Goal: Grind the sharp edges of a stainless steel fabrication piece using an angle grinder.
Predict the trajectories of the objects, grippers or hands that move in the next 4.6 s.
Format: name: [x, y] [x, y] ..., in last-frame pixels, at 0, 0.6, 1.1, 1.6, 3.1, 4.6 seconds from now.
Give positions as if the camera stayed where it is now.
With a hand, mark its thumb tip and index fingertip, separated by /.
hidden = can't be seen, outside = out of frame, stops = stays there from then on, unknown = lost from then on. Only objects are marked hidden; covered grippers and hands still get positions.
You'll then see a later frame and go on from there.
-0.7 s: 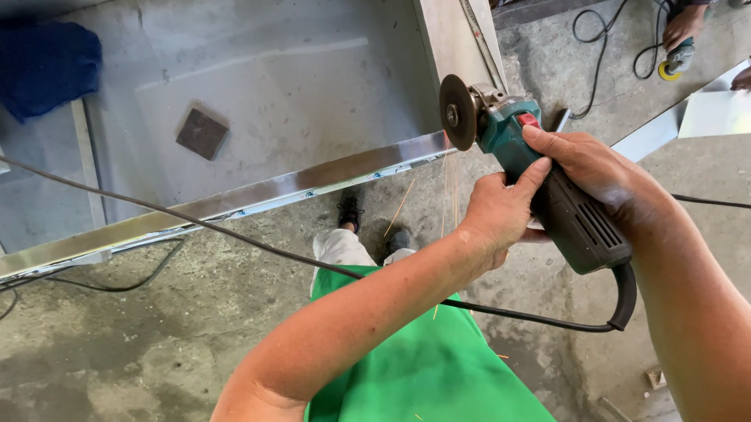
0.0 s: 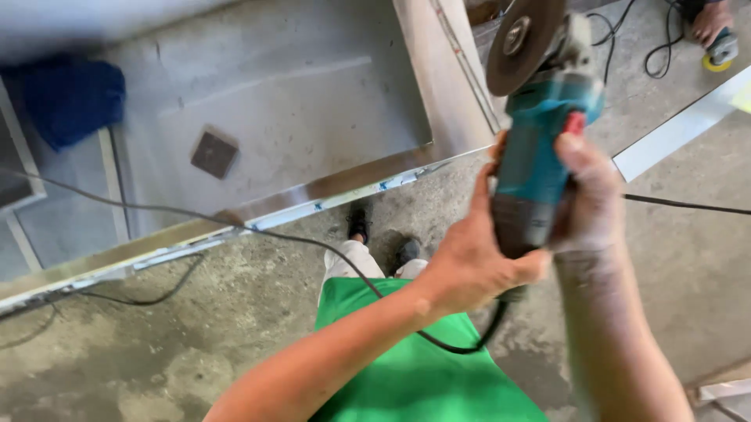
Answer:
teal and black angle grinder: [536, 147] [375, 207] [335, 199] [351, 198] [358, 201] [359, 199]
left hand: [552, 256]/[492, 159] [330, 270]/[344, 214] [269, 246]/[304, 216] [295, 243]/[317, 216] [306, 247]/[320, 220] [307, 246]/[320, 218]
right hand: [566, 139]/[517, 129] [412, 184]/[394, 180] [359, 180]/[361, 183] [378, 180]/[377, 182] [383, 183]/[380, 185] [387, 180]/[386, 181]

